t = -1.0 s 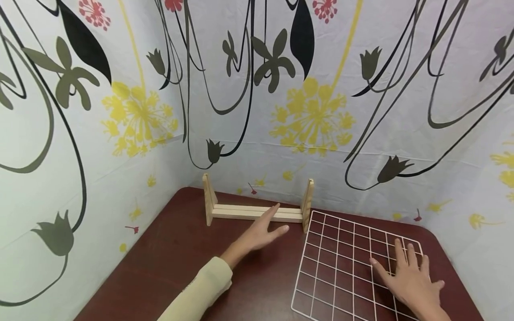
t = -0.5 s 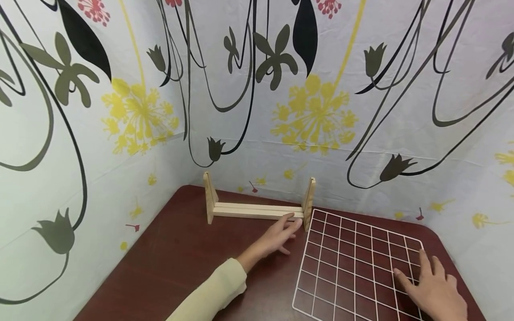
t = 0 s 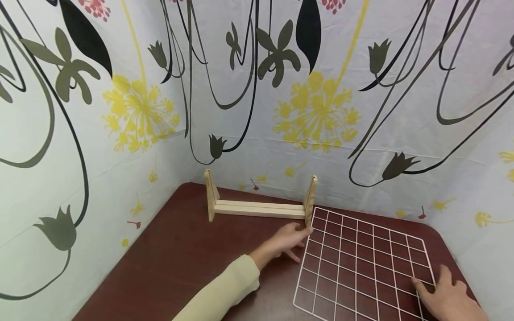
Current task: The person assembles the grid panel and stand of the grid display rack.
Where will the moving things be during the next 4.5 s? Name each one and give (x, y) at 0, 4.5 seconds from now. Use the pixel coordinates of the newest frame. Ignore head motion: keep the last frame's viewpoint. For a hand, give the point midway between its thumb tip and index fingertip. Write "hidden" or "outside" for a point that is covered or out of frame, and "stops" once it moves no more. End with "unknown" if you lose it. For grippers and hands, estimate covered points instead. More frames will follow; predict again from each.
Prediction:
white wire grid panel: (365, 265) (365, 236)
left hand: (311, 227) (300, 201)

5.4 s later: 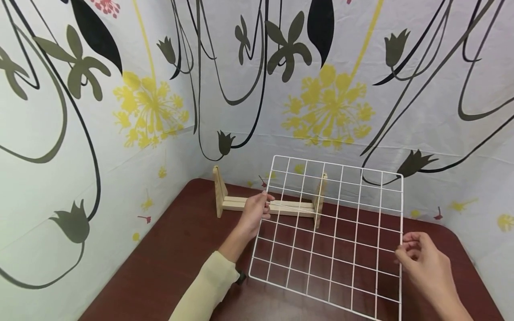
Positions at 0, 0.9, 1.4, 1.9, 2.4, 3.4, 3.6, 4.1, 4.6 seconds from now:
white wire grid panel: (332, 231) (323, 228) (327, 213) (332, 211) (331, 213) (337, 209) (337, 211) (337, 205) (338, 209)
left hand: (275, 196) (263, 192) (261, 187) (260, 189) (259, 192) (265, 191) stops
right hand: (407, 244) (396, 236) (403, 229) (406, 232) (406, 234) (329, 219) (324, 213) (321, 201) (325, 198)

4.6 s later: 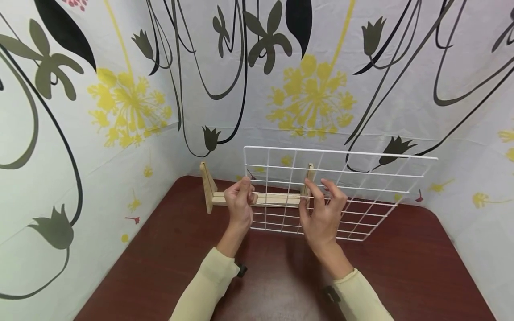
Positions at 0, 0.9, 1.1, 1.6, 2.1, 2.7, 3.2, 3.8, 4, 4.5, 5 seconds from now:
white wire grid panel: (324, 198) (326, 203) (329, 203) (333, 206) (337, 206) (342, 206) (353, 204) (361, 199) (361, 199) (355, 191) (348, 174)
wooden rack stand: (259, 199) (259, 199) (259, 199) (259, 199) (259, 199) (262, 200) (274, 200) (293, 202) (299, 202) (308, 203) (308, 203)
left hand: (253, 188) (253, 184) (246, 180) (198, 168) (191, 164) (213, 165) (226, 165) (248, 164) (255, 165) (265, 166) (264, 166)
right hand: (311, 188) (312, 189) (315, 190) (318, 192) (319, 191) (323, 190) (334, 187) (343, 184) (342, 184) (338, 177) (330, 158)

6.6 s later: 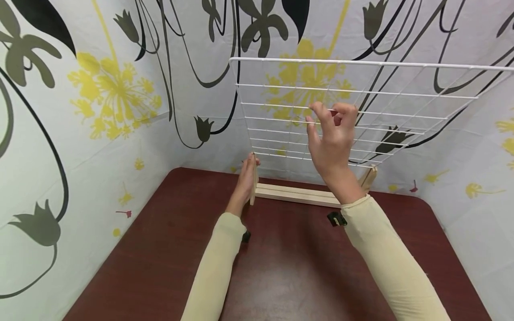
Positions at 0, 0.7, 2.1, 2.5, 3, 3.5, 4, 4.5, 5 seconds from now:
white wire grid panel: (333, 126) (332, 124) (330, 120) (331, 119) (332, 115) (331, 114) (330, 116) (329, 121) (327, 123)
left hand: (260, 157) (260, 158) (259, 96) (259, 93) (261, 86) (263, 85) (264, 86) (266, 91) (266, 93)
right hand: (316, 109) (313, 107) (337, 115) (454, 91) (418, 97) (415, 98) (409, 101) (402, 108) (399, 109)

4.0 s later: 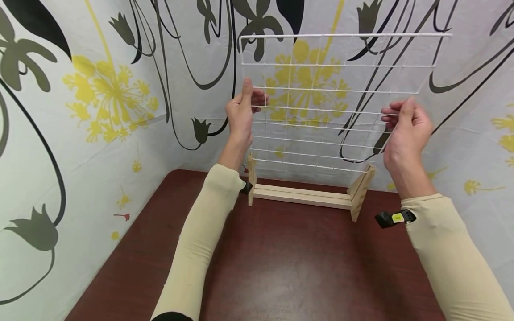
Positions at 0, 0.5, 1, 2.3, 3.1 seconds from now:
white wire grid panel: (326, 116) (326, 121) (323, 123) (317, 140) (314, 153)
left hand: (260, 87) (263, 92) (263, 94) (261, 114) (263, 125)
right hand: (405, 100) (398, 107) (395, 109) (379, 130) (373, 146)

